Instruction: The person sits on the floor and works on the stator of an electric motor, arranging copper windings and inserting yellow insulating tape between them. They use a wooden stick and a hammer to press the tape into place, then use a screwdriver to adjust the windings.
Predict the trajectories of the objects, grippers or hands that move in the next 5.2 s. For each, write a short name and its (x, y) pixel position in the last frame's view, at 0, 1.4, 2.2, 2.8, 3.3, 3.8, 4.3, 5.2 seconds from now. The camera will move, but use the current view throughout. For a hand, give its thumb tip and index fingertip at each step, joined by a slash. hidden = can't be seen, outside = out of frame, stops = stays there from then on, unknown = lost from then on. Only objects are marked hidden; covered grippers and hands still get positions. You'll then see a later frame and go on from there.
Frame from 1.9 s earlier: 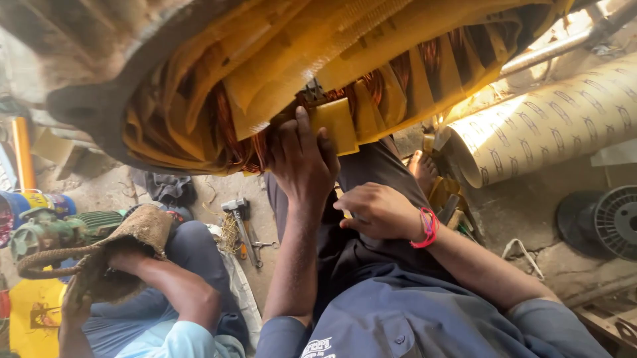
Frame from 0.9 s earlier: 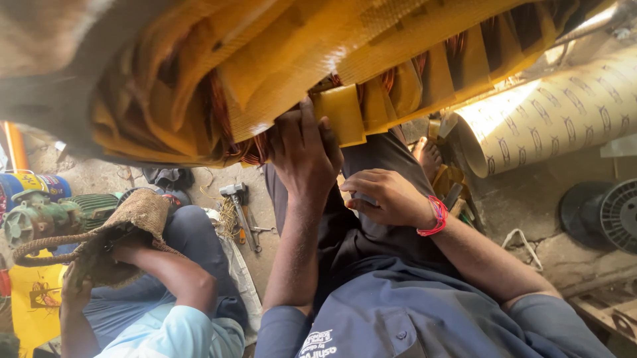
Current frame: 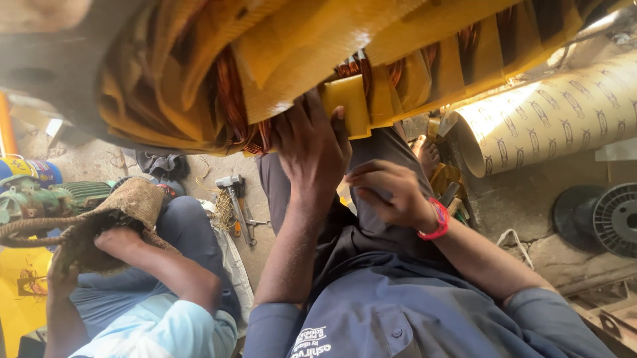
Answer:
copper winding bundle: (265, 135) (268, 138) (267, 141) (266, 137) (265, 138) (264, 120) (271, 112) (286, 100)
left hand: (340, 108)/(308, 80) (341, 115)/(309, 90) (338, 121)/(309, 92) (338, 119)/(308, 89) (337, 120)/(308, 92) (330, 125)/(312, 99) (306, 177)/(294, 152) (314, 161)/(295, 126)
right hand: (356, 188)/(350, 179) (421, 160)/(413, 161) (421, 167)/(412, 172) (421, 165)/(410, 170) (418, 163)/(410, 160) (403, 172)/(405, 142) (387, 187)/(388, 170) (301, 125)/(286, 106)

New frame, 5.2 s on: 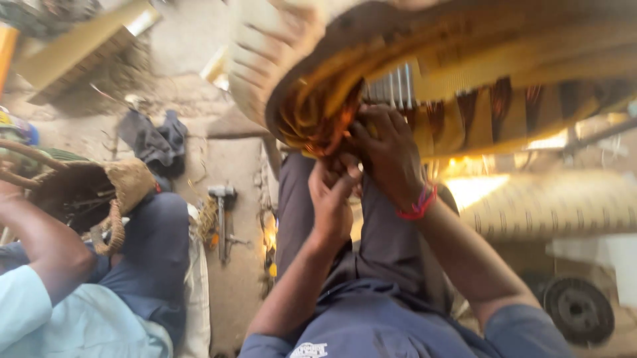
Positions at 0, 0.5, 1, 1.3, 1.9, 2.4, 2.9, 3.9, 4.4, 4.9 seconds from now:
copper winding bundle: (343, 121) (341, 127) (339, 137) (337, 140) (333, 134) (328, 127) (322, 130) (315, 137) (314, 132) (318, 136)
left hand: (355, 173)/(344, 143) (366, 186)/(342, 139) (365, 203)/(335, 143) (358, 210)/(335, 147) (368, 193)/(338, 150) (358, 164)/(350, 127) (372, 150)/(356, 134) (370, 158)/(362, 133) (362, 150)/(355, 136) (358, 151)/(359, 136)
right hand: (351, 143)/(347, 124) (344, 137)/(337, 116) (339, 142)/(331, 124) (339, 143)/(336, 127) (342, 143)/(338, 125) (388, 130)/(386, 115) (377, 139)/(369, 113) (383, 133)/(377, 106) (374, 144)/(373, 128) (380, 133)/(376, 111)

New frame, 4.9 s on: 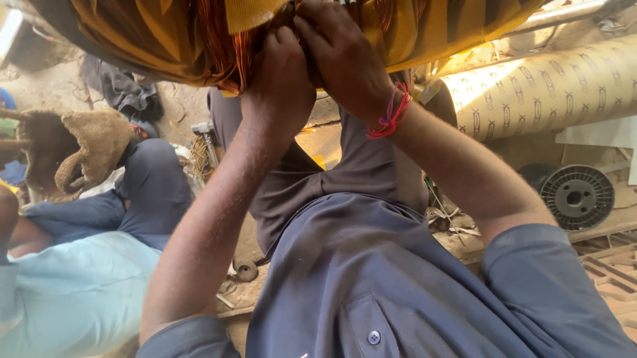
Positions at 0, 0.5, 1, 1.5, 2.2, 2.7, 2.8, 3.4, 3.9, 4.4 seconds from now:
copper winding bundle: (243, 60) (248, 58) (239, 75) (243, 61) (239, 55) (243, 44) (242, 44) hidden hidden (227, 73)
left hand: (295, 69)/(291, 50) (298, 61)/(293, 44) (306, 61)/(297, 39) (289, 68)/(282, 46) (285, 64)/(274, 48) (278, 70)/(273, 41) (278, 75)/(274, 41) (274, 91)/(278, 86) (290, 88)/(290, 77) (275, 64)/(273, 52)
right hand: (309, 45)/(296, 15) (309, 65)/(307, 52) (309, 45)/(296, 26) (305, 51)/(289, 23) (294, 54)/(289, 38) (294, 51)/(279, 25) (295, 54)/(281, 30) (310, 75)/(305, 62) (315, 89)/(311, 76) (287, 52)/(280, 27)

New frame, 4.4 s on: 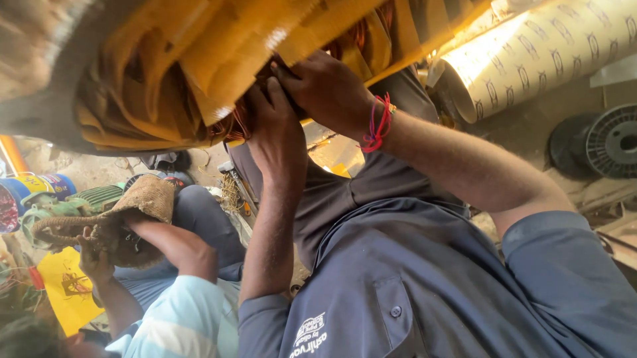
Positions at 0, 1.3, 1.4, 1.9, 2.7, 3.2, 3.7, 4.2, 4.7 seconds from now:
copper winding bundle: (239, 121) (234, 100) (234, 100) (236, 103) (242, 108) (240, 107) (239, 105) (243, 111) (247, 115)
left hand: (280, 99)/(276, 89) (277, 98)/(272, 88) (277, 98)/(273, 90) (275, 100)/(272, 91) (281, 113)/(278, 97) (301, 131)/(292, 116) (285, 99)/(278, 84) (284, 100)/(277, 83) (287, 103)/(277, 84)
right hand: (288, 86)/(276, 66) (289, 86)/(280, 78) (289, 86)/(279, 76) (291, 88)/(281, 77) (292, 97)/(290, 91) (312, 107)/(306, 97) (287, 87)/(288, 81) (287, 81)/(276, 67) (292, 77)/(279, 67)

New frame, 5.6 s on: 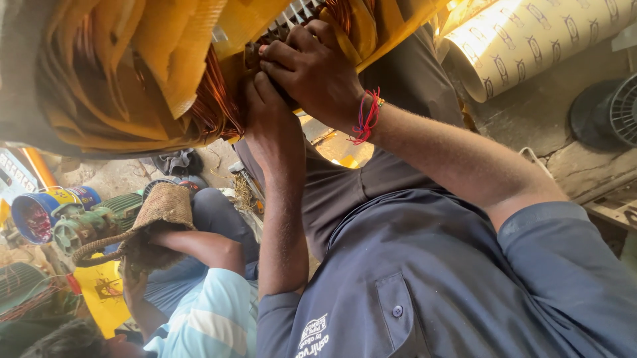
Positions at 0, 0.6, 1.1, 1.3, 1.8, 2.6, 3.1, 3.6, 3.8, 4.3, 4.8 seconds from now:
left hand: (279, 99)/(270, 84) (278, 98)/(271, 84) (278, 98)/(272, 86) (278, 99)/(273, 87) (276, 102)/(273, 91) (289, 108)/(288, 99) (280, 90)/(274, 78) (280, 88)/(275, 76) (278, 87)/(272, 75) stops
right hand: (279, 73)/(269, 64) (279, 74)/(269, 65) (282, 76)/(273, 67) (282, 76)/(275, 69) (286, 85)/(278, 75) (291, 85)/(282, 73) (280, 70)/(277, 66) (275, 70)/(273, 68) (276, 69)/(272, 67) (276, 69)/(272, 66) (282, 69)/(273, 62)

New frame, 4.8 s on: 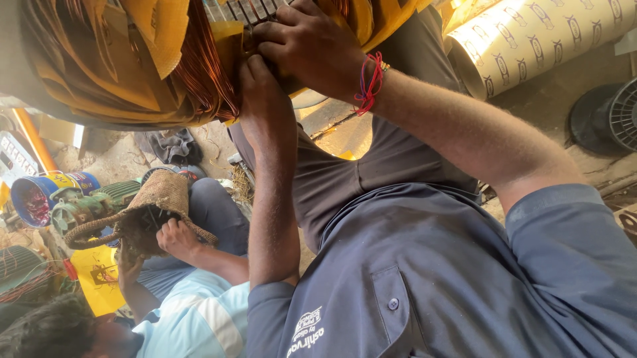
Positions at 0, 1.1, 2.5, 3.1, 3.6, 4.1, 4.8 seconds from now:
copper winding bundle: (214, 76) (222, 82) (218, 76) (231, 111) (214, 81) stops
left hand: (270, 74)/(265, 60) (271, 77)/(265, 63) (264, 83)/(264, 67) (283, 86)/(280, 81) (274, 80)/(271, 73) (267, 78)/(263, 68) (264, 72)/(261, 64)
right hand: (277, 54)/(268, 47) (282, 63)/(269, 48) (279, 63)/(270, 54) (278, 72)/(267, 53) (275, 67)/(257, 58) (276, 64)/(259, 48) (274, 65)/(268, 52)

